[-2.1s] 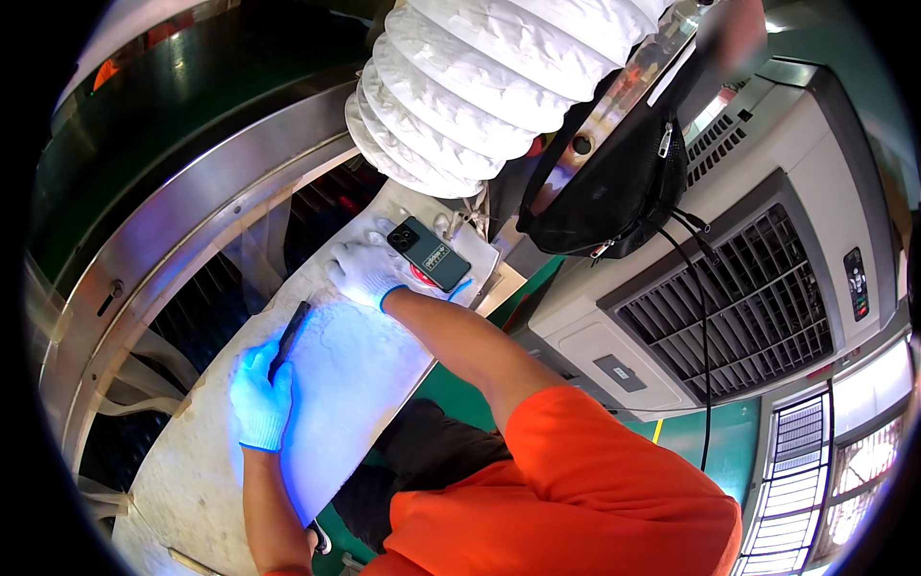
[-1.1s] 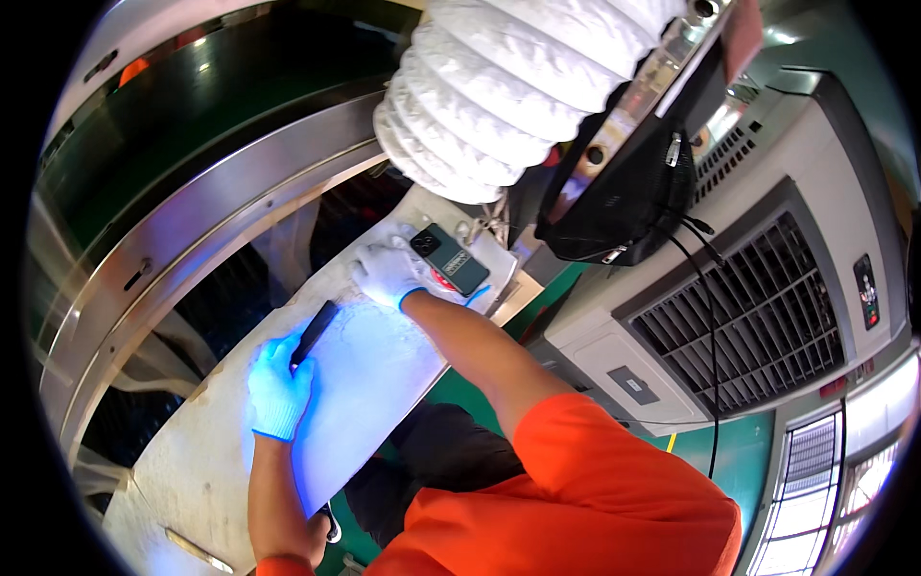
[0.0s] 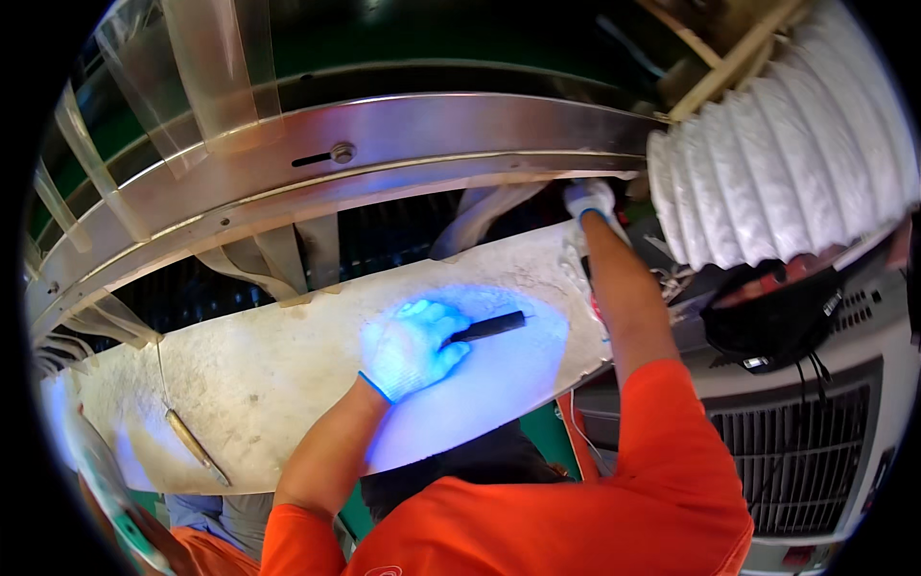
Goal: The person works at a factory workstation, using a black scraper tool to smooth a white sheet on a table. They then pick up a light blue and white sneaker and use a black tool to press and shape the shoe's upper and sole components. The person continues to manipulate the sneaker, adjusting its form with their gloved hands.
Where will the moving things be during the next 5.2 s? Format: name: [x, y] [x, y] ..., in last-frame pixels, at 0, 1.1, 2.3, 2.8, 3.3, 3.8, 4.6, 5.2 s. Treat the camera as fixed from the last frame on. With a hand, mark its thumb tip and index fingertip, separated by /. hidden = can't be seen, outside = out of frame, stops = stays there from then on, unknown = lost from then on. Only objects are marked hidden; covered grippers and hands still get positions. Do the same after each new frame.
black scraper tool: [486, 327] [473, 337] [517, 280] [519, 281] [523, 279] [538, 298] stops
light blue and white sneaker upper: hidden [460, 247] [405, 384] [405, 384] [405, 384] [405, 384] [391, 375] [399, 401]
light blue shoe sole: hidden hidden hidden hidden [677, 114] [508, 363] [473, 354] [481, 381]
left hand: [460, 348]/[461, 323] [416, 303]/[393, 250] [606, 53]/[599, 27] [625, 60]/[619, 53] [599, 192]/[612, 188] [519, 440]/[504, 412] [396, 366]/[344, 354] [438, 469]/[426, 450]
right hand: [567, 185]/[579, 180] [504, 221]/[485, 226] [510, 305]/[520, 289] [517, 303]/[525, 286] [518, 288]/[531, 273] [495, 350]/[508, 316] [481, 342]/[483, 320] [527, 453]/[530, 402]

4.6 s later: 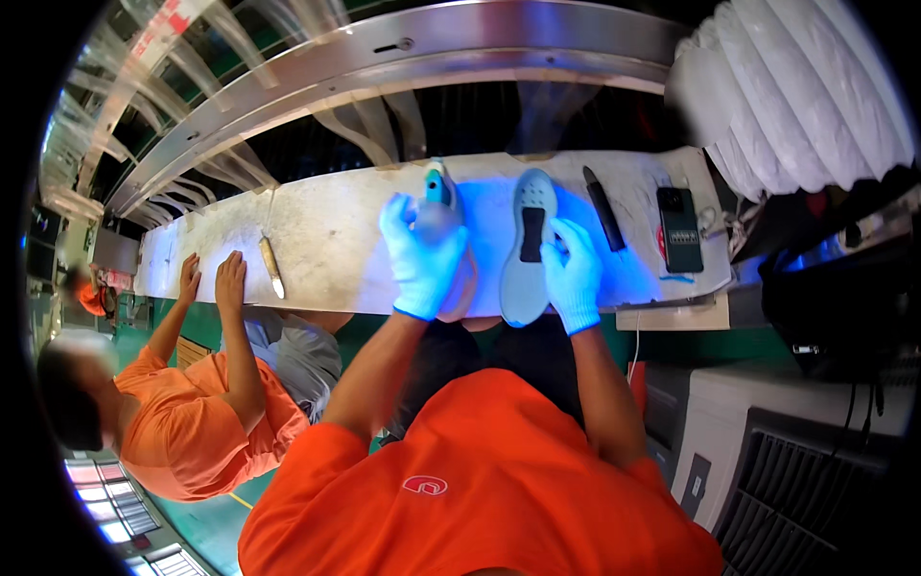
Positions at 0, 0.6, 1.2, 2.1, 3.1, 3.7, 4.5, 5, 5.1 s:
light blue and white sneaker upper: [446, 230] [448, 261] [494, 278] [491, 298] [482, 322] [482, 318] [479, 317] [478, 315] [471, 305]
light blue shoe sole: [530, 245] [526, 270] [576, 321] [508, 365] [488, 382] [492, 377] [479, 381] [481, 378] [469, 371]
left hand: [455, 228]/[414, 202] [458, 342]/[451, 311] [485, 294]/[477, 255] [490, 350]/[489, 336] [488, 398]/[463, 380] [492, 388]/[466, 382] [476, 396]/[454, 387] [445, 378]/[430, 342] [434, 377]/[447, 324]
right hand: [546, 242]/[553, 222] [543, 363]/[564, 309] [590, 335]/[603, 299] [525, 357]/[531, 328] [487, 390]/[509, 374] [500, 390]/[516, 375] [480, 390]/[501, 375] [466, 377]/[503, 328] [454, 375]/[491, 323]

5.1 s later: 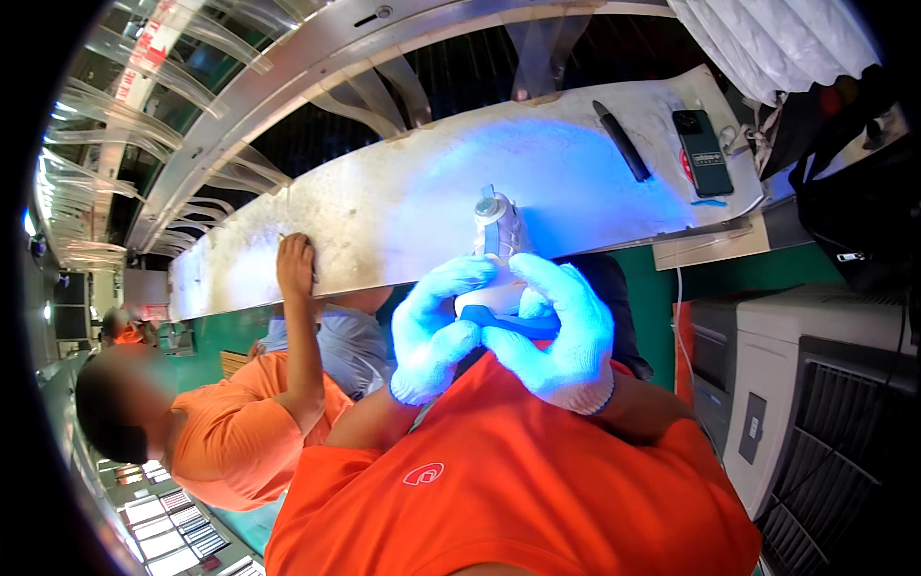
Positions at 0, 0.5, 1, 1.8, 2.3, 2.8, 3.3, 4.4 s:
light blue and white sneaker upper: [497, 252] [510, 262] [507, 264] [514, 259] [512, 254] [507, 250] [506, 241] [485, 244]
light blue shoe sole: [504, 321] [522, 337] [525, 343] [520, 332] [509, 332] [484, 330] [479, 326] [469, 314]
left hand: [468, 332]/[475, 277] [514, 375]/[525, 286] [521, 369]/[527, 292] [477, 315]/[507, 275] [504, 351]/[499, 292] [492, 352]/[481, 295] [486, 366]/[472, 293] [455, 324]/[445, 279]
right hand: [489, 328]/[518, 263] [518, 349]/[547, 285] [512, 357]/[529, 292] [502, 335]/[529, 269] [501, 344]/[523, 265] [486, 340]/[506, 274] [475, 340]/[489, 265] [457, 329]/[472, 269]

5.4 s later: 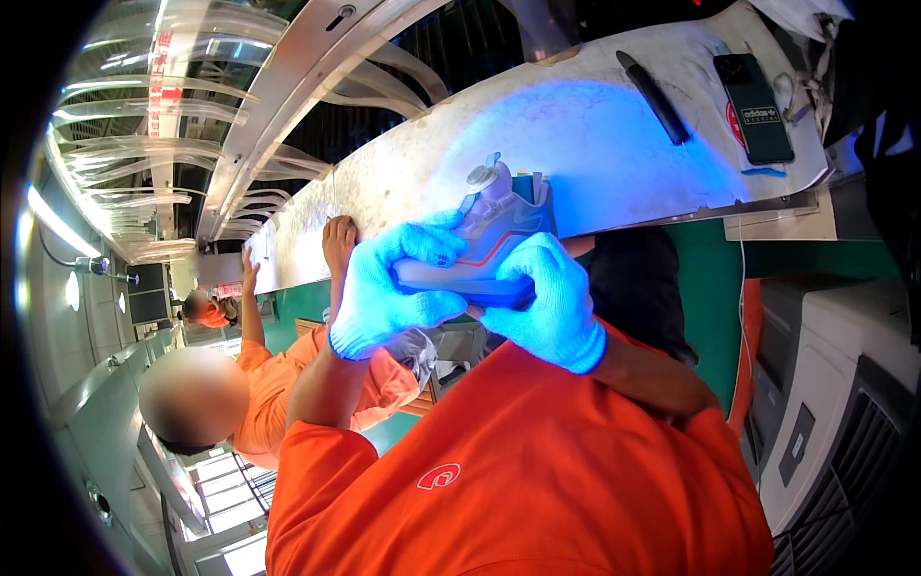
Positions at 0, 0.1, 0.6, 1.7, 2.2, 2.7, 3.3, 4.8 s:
light blue and white sneaker upper: [486, 235] [485, 231] [460, 217] [473, 211] [457, 206] [466, 194] [536, 210] [469, 284]
light blue shoe sole: [482, 292] [479, 289] [455, 271] [469, 261] [456, 253] [444, 252] [511, 242] [454, 337]
left hand: [459, 312]/[447, 261] [456, 309]/[442, 261] [428, 281]/[431, 231] [437, 273]/[438, 222] [424, 255]/[433, 195] [465, 240]/[444, 209] [421, 297]/[466, 228] [469, 360]/[449, 340]
right hand: [475, 307]/[510, 278] [475, 301]/[507, 274] [451, 284]/[468, 227] [472, 276]/[495, 236] [461, 265]/[473, 211] [456, 259]/[462, 204] [524, 297]/[552, 218] [445, 357]/[453, 293]

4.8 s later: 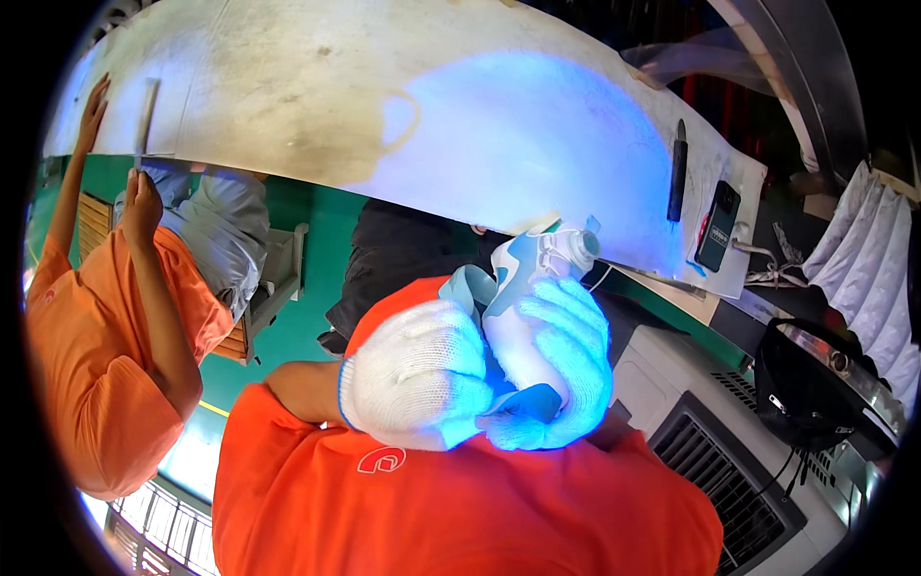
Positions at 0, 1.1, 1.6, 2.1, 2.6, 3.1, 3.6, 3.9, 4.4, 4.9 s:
light blue and white sneaker upper: [524, 310] [574, 305] [580, 309] [597, 314] [587, 306] [584, 307] [577, 303] [568, 290] [574, 298] [574, 300]
light blue shoe sole: [497, 382] [579, 405] [579, 401] [586, 404] [582, 395] [568, 362] [549, 340] [542, 329] [544, 342] [559, 379]
left hand: [483, 397]/[496, 388] [577, 418]/[594, 377] [582, 411]/[586, 387] [597, 414]/[604, 393] [592, 409]/[594, 381] [548, 361]/[542, 315] [445, 226]/[454, 217] [502, 228]/[521, 231] [513, 338]/[508, 298] [553, 384]/[547, 354]
right hand: [479, 406]/[532, 333] [559, 413]/[603, 368] [583, 412]/[598, 367] [610, 415]/[619, 391] [600, 416]/[618, 361] [581, 397]/[623, 343] [589, 379]/[636, 328] [568, 379]/[616, 329] [559, 380]/[613, 325] [543, 400]/[600, 347]

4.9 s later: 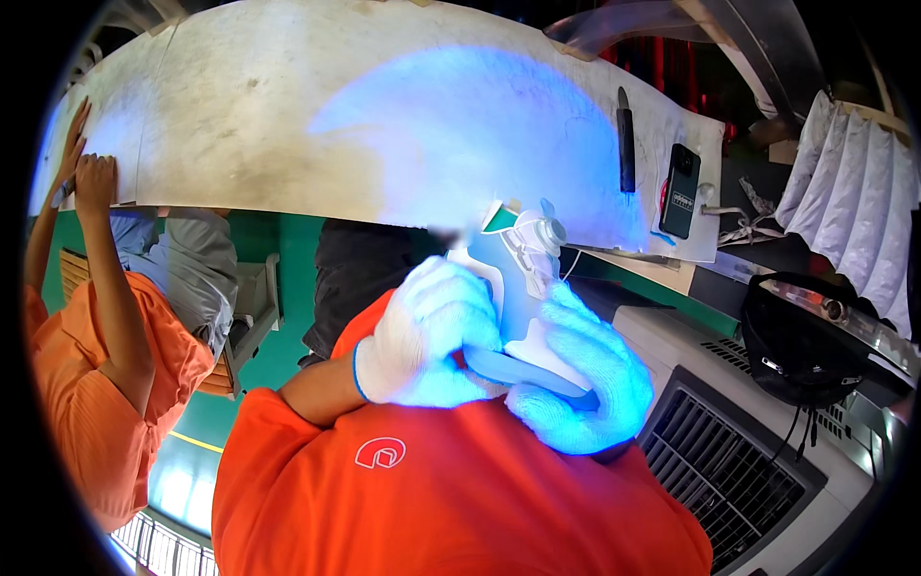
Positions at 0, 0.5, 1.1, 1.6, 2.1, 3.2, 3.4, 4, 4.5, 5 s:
light blue and white sneaker upper: [515, 285] [446, 160] [439, 147] [440, 142] [429, 135] [447, 153] [447, 142] [434, 162] [488, 162] [637, 221]
light blue shoe sole: [511, 370] [491, 252] [477, 243] [481, 242] [467, 221] [451, 227] [457, 230] [420, 217] [436, 147] [625, 219]
left hand: [512, 377]/[494, 346] [484, 265]/[489, 237] [475, 259]/[475, 225] [501, 260]/[494, 202] [466, 250]/[481, 199] [450, 234]/[456, 178] [458, 232]/[467, 180] [362, 127]/[376, 81] [430, 200]/[474, 95] [545, 236]/[558, 149]
right hand: [496, 394]/[544, 330] [500, 279]/[528, 210] [486, 280]/[503, 191] [483, 254]/[495, 189] [474, 238]/[483, 179] [484, 223]/[480, 168] [474, 222]/[467, 179] [511, 194]/[557, 159] [558, 115]/[510, 116] [672, 218]/[680, 131]

